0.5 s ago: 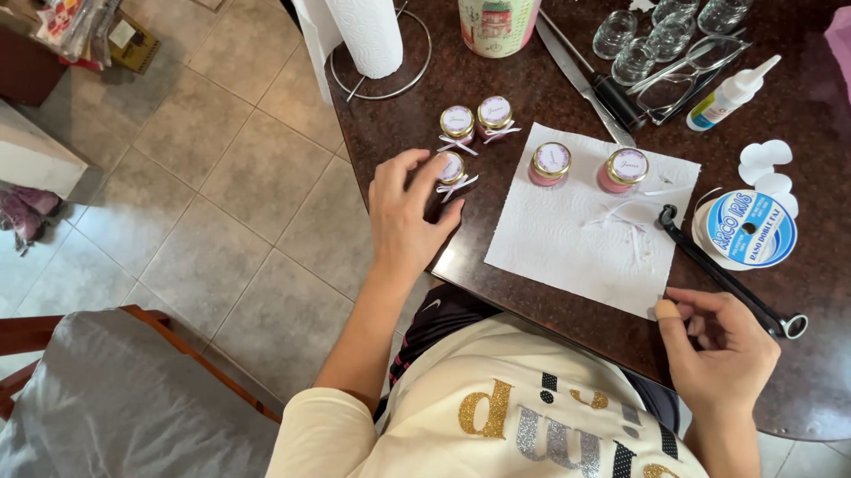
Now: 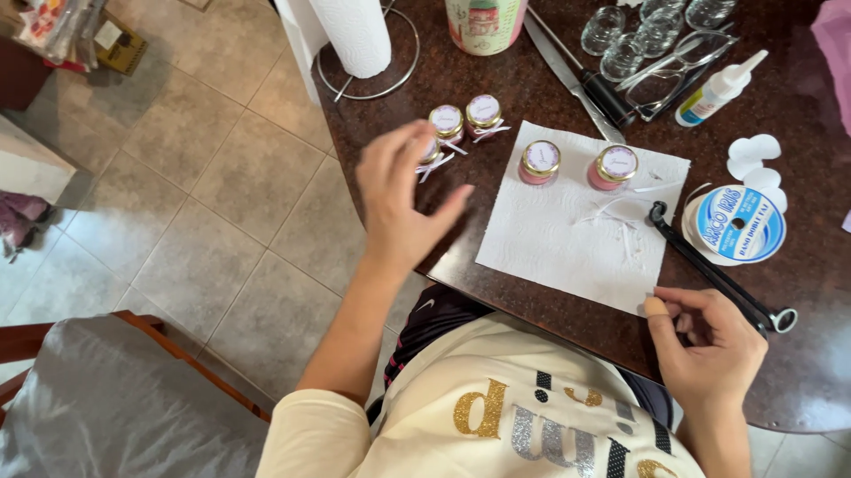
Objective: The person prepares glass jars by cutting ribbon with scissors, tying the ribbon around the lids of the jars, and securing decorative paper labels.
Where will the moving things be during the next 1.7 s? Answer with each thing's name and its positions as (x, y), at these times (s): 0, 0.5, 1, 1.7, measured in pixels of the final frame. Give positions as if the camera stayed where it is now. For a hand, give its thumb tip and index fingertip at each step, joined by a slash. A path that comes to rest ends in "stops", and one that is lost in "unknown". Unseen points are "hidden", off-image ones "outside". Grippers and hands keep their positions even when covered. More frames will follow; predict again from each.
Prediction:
small pink jar with labeled gold lid, no bow: (539, 161) (541, 175) (642, 293) (600, 279)
left hand: (470, 182)/(433, 131) (549, 199)/(546, 131) (657, 348)/(675, 267) (601, 313)/(617, 262)
right hand: (657, 295)/(656, 293) (651, 297)/(653, 296) (687, 304)/(620, 269) (587, 357)/(584, 305)

